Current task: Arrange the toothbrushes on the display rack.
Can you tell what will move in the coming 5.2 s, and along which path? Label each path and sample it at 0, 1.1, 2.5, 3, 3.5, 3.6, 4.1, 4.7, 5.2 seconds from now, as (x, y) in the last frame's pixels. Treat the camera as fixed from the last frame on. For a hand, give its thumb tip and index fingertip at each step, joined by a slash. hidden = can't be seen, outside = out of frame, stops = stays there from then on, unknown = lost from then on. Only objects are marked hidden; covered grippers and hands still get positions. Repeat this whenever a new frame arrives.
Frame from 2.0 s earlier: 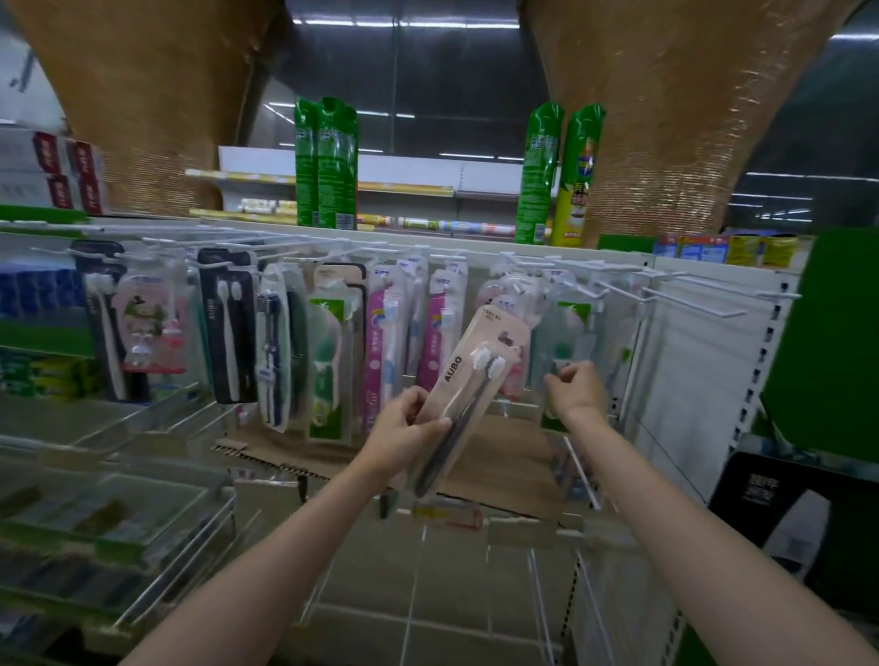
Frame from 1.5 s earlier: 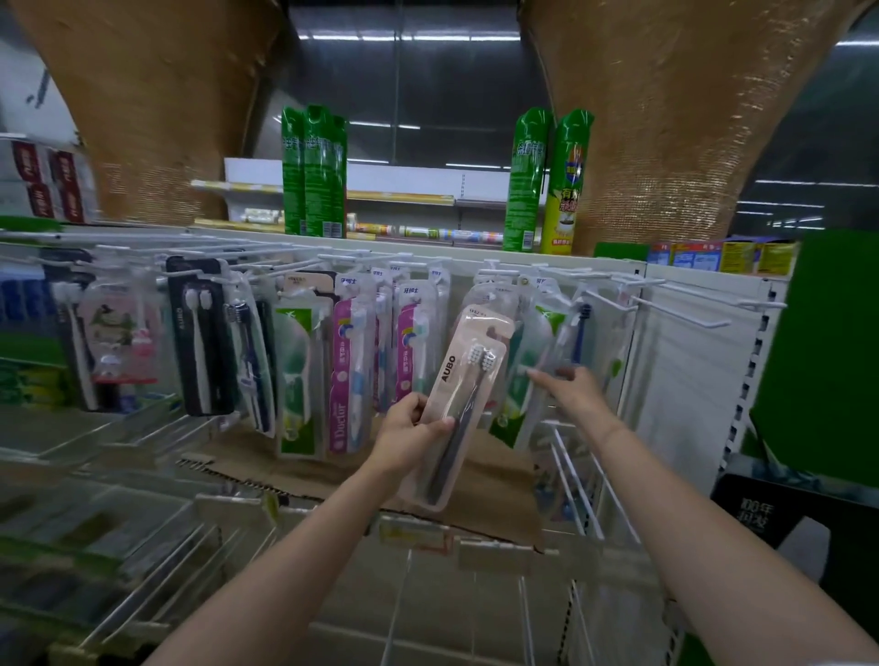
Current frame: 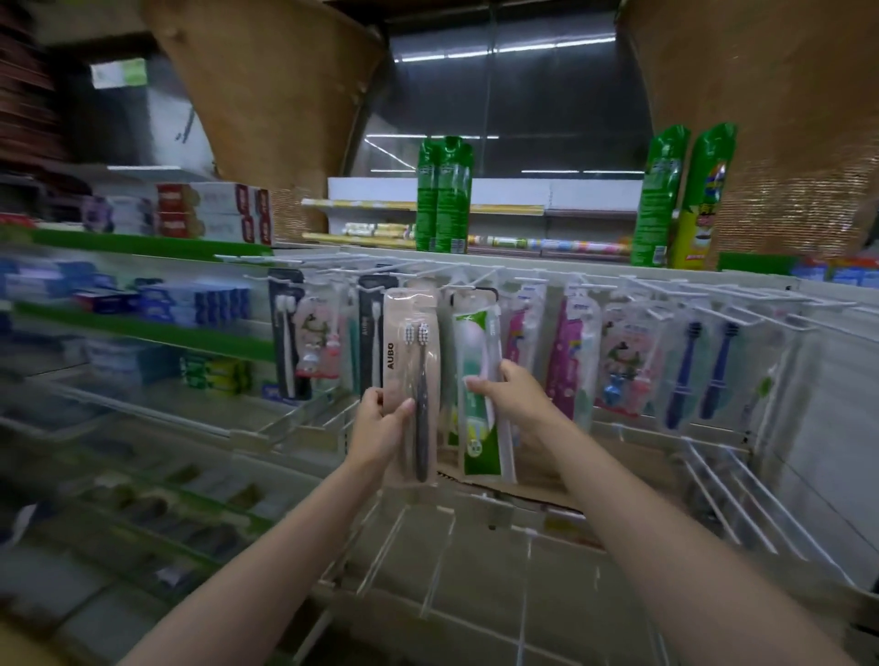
beige AUBO twin toothbrush pack: (411, 387) (534, 397) (648, 399) (649, 421) (680, 421) (677, 420) (633, 420) (519, 405) (398, 384)
green and white toothbrush pack: (479, 389) (466, 374) stops
blue toothbrush in oval pack: (683, 371) (683, 371) (679, 373) (707, 386) (760, 413) (757, 411) (744, 365) (725, 377) (725, 377)
left hand: (410, 399)/(405, 398) (522, 419)/(514, 413) (651, 408)/(644, 401) (651, 433)/(646, 413) (676, 435)/(676, 425) (676, 434)/(675, 421) (630, 437)/(635, 426) (516, 421)/(518, 410) (392, 398)/(395, 393)
right hand: (461, 375)/(472, 371) (570, 401)/(563, 410) (696, 367)/(689, 365) (726, 390)/(720, 391) (788, 403)/(784, 408) (785, 396)/(786, 412) (730, 384)/(753, 378) (558, 361)/(541, 402) (444, 368)/(439, 368)

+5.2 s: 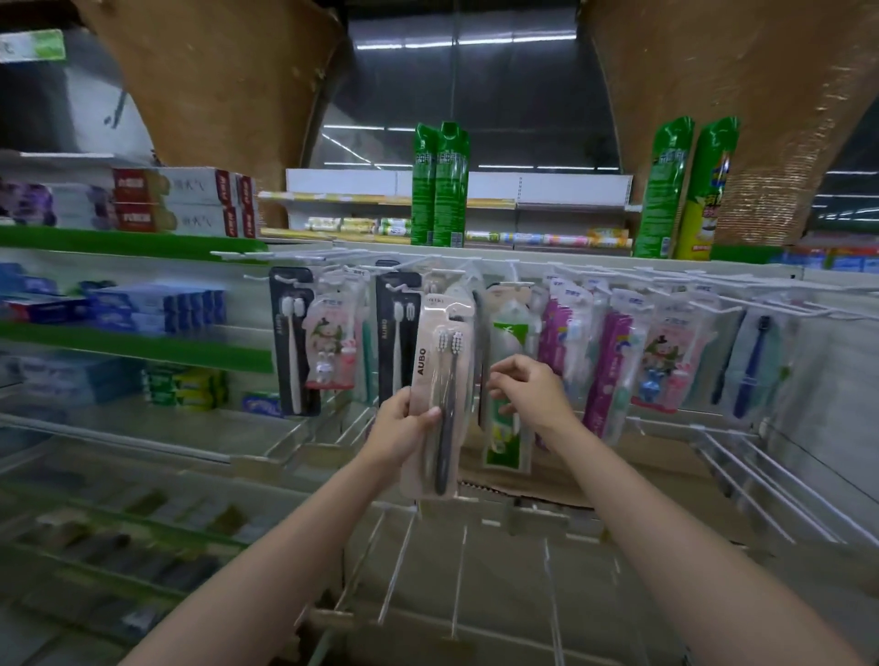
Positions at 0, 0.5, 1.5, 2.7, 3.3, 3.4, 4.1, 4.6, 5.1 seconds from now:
beige AUBO twin toothbrush pack: (441, 394) (367, 391) (320, 349) (342, 332) (372, 330) (363, 324) stops
black AUBO twin toothbrush pack: (397, 334) (397, 334) (389, 351) (430, 398) (417, 395) (412, 395) (326, 384) (333, 357) (311, 285)
teal Doctor twin toothbrush pack: hidden hidden hidden (412, 401) (396, 404) (390, 403) (265, 385) (244, 381) (296, 379)
left hand: (437, 411)/(435, 404) (379, 401)/(382, 392) (331, 370)/(332, 357) (369, 343)/(367, 333) (387, 361)/(373, 350) (386, 351)/(371, 339) (261, 370)/(270, 357) (241, 364)/(252, 355) (286, 364)/(297, 360)
right hand: (493, 374)/(488, 374) (448, 374)/(440, 371) (368, 353)/(381, 334) (413, 396)/(434, 370) (402, 388)/(424, 361) (397, 389)/(417, 362) (312, 382)/(329, 355) (326, 339)/(355, 339) (287, 379)/(297, 361)

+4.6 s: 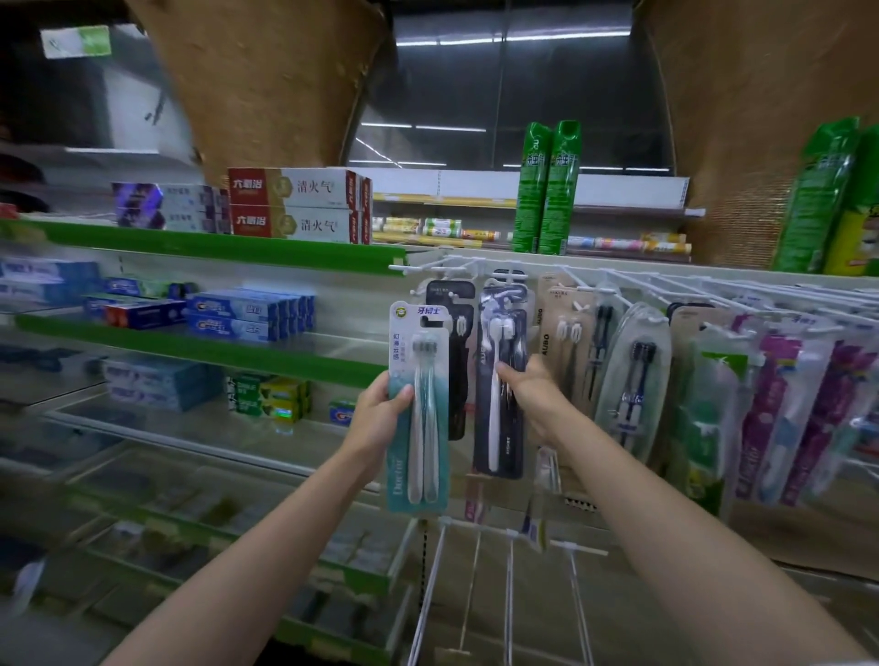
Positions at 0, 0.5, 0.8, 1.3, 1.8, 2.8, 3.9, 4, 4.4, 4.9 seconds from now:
black AUBO twin toothbrush pack: (501, 382) (497, 303) (497, 303) (497, 303) hidden hidden hidden hidden hidden hidden
teal Doctor twin toothbrush pack: (418, 408) (473, 407) (512, 412) (511, 414) (542, 417) (568, 407) outside outside outside outside
black AUBO twin toothbrush pack: (457, 336) (457, 336) (435, 358) (427, 367) (489, 376) (499, 374) stops
left hand: (411, 388)/(425, 379) (460, 390)/(473, 385) (445, 358)/(422, 349) (419, 363)/(423, 361) (475, 358)/(475, 349) (539, 372)/(530, 371) outside outside outside outside
right hand: (490, 361)/(508, 360) (467, 408)/(468, 386) (505, 412)/(505, 394) (505, 416)/(507, 399) (535, 412)/(538, 399) (562, 402)/(561, 386) outside outside outside outside

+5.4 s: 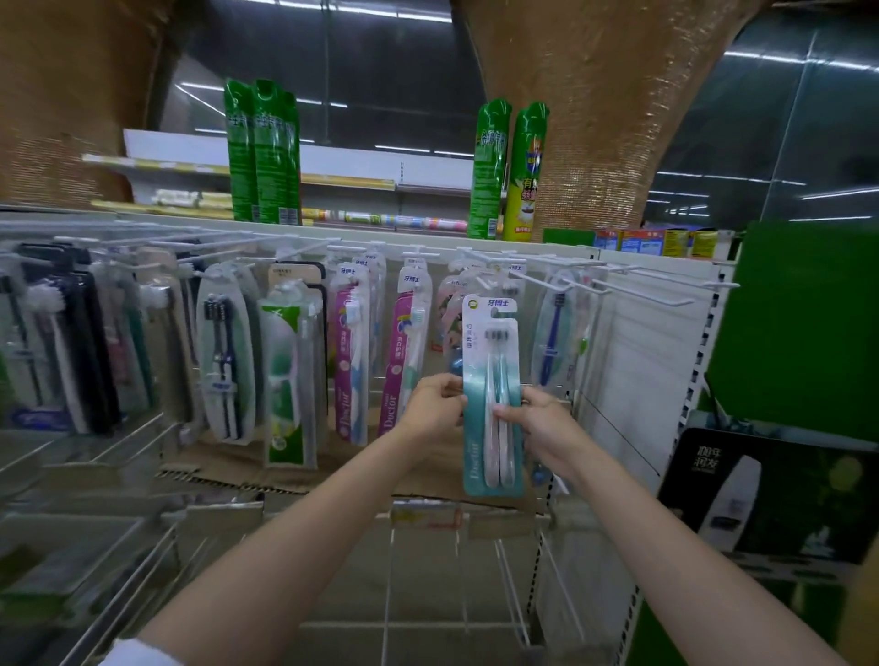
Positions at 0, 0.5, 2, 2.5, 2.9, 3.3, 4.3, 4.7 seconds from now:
green and white toothbrush pack: (287, 379) (287, 379) (287, 379) (275, 346) (280, 375) (283, 373) (181, 317) (184, 328)
teal Doctor twin toothbrush pack: (492, 395) (538, 358) (514, 349) stops
magenta Doctor toothbrush packs: (407, 346) (407, 346) (415, 364) (382, 350) stops
beige AUBO twin toothbrush pack: (294, 273) (294, 273) (294, 273) (294, 273) (294, 273) (294, 273) (291, 354) (302, 346)
left hand: (463, 397)/(470, 387) (471, 402)/(471, 395) (364, 385)/(369, 390) (303, 381)/(315, 373) (243, 382)/(257, 388) (267, 394)/(272, 350) (143, 344)/(145, 298) (158, 360)/(159, 320)
right hand: (491, 409)/(484, 393) (537, 353)/(548, 341) (402, 374)/(411, 357) (395, 366)/(410, 357) (276, 379)/(304, 351) (260, 374)/(309, 358) (276, 365)/(327, 363) (255, 347)/(305, 351)

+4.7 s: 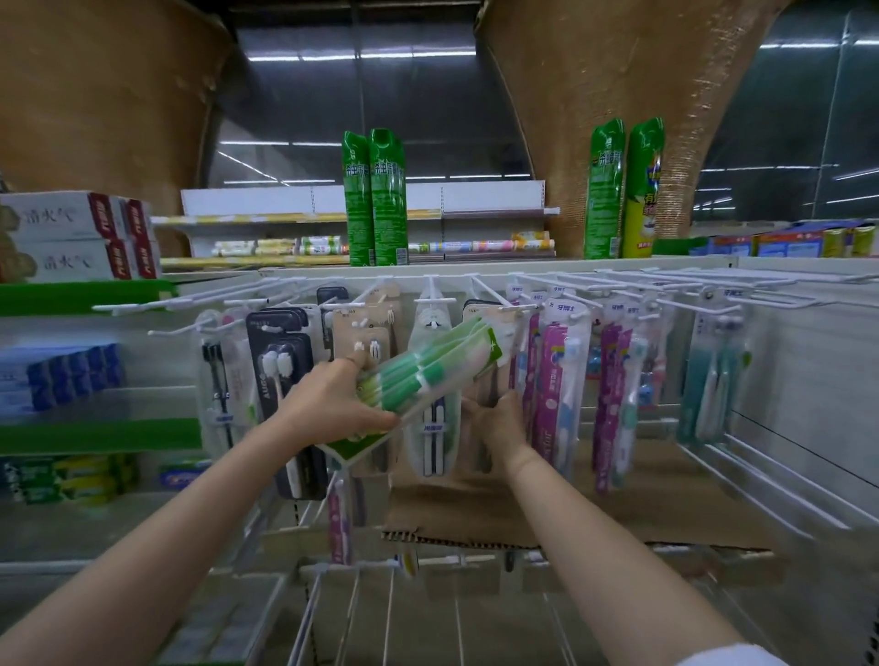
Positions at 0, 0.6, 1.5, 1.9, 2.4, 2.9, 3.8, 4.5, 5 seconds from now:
green and white toothbrush pack: (412, 382) (414, 386) (467, 406) (497, 428) (501, 431) (507, 443) (517, 420) (509, 382) (509, 382)
beige AUBO twin toothbrush pack: (490, 387) (488, 397) (549, 490) (636, 531) (657, 524) (639, 520) (624, 495) (567, 490) (514, 479)
black AUBO twin toothbrush pack: hidden hidden hidden (538, 464) (574, 486) (556, 484) (550, 469) (501, 465) (415, 482)
left hand: (398, 418)/(382, 376) (403, 424)/(383, 379) (476, 456)/(436, 429) (509, 474)/(465, 448) (512, 482)/(467, 457) (500, 476)/(489, 474) (499, 438)/(485, 429) (524, 479)/(539, 472) (401, 458)/(417, 454)
right hand: (447, 392)/(480, 391) (464, 400)/(500, 386) (521, 486)/(547, 450) (601, 525)/(608, 489) (626, 526)/(629, 486) (612, 530)/(613, 489) (598, 509)/(593, 454) (539, 507)/(535, 447) (488, 494)/(489, 442)

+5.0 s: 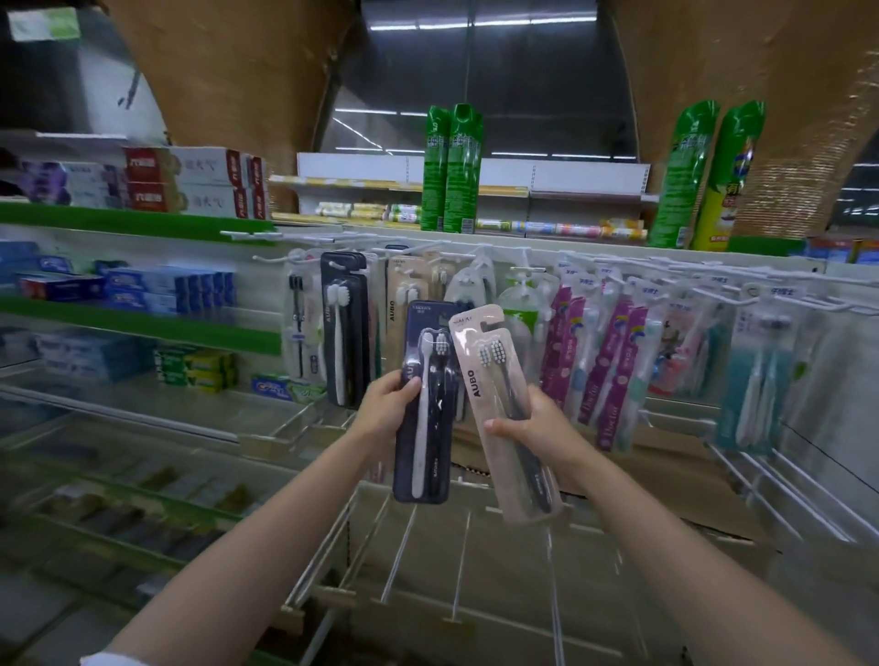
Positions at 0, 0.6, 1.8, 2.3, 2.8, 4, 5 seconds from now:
green and white toothbrush pack: (522, 316) (522, 316) (522, 316) (522, 316) (515, 367) (462, 311) (496, 351)
beige AUBO twin toothbrush pack: (504, 413) (402, 349) (409, 331) stops
black AUBO twin toothbrush pack: (427, 402) (319, 374) (338, 329) (343, 325) stops
pink children's toothbrush pack: hidden hidden hidden hidden hidden (520, 328) (535, 373)
left hand: (418, 381)/(432, 381) (308, 355)/(322, 355) (323, 322)/(303, 313) (491, 333)/(489, 328) (544, 376)/(501, 355) (449, 327)/(446, 302) (504, 379)/(480, 360)
right hand: (480, 420)/(493, 384) (378, 349)/(398, 331) (409, 340)/(445, 346) (513, 356)/(503, 359) (567, 379)/(550, 372) (503, 336)/(531, 338) (518, 386)/(533, 385)

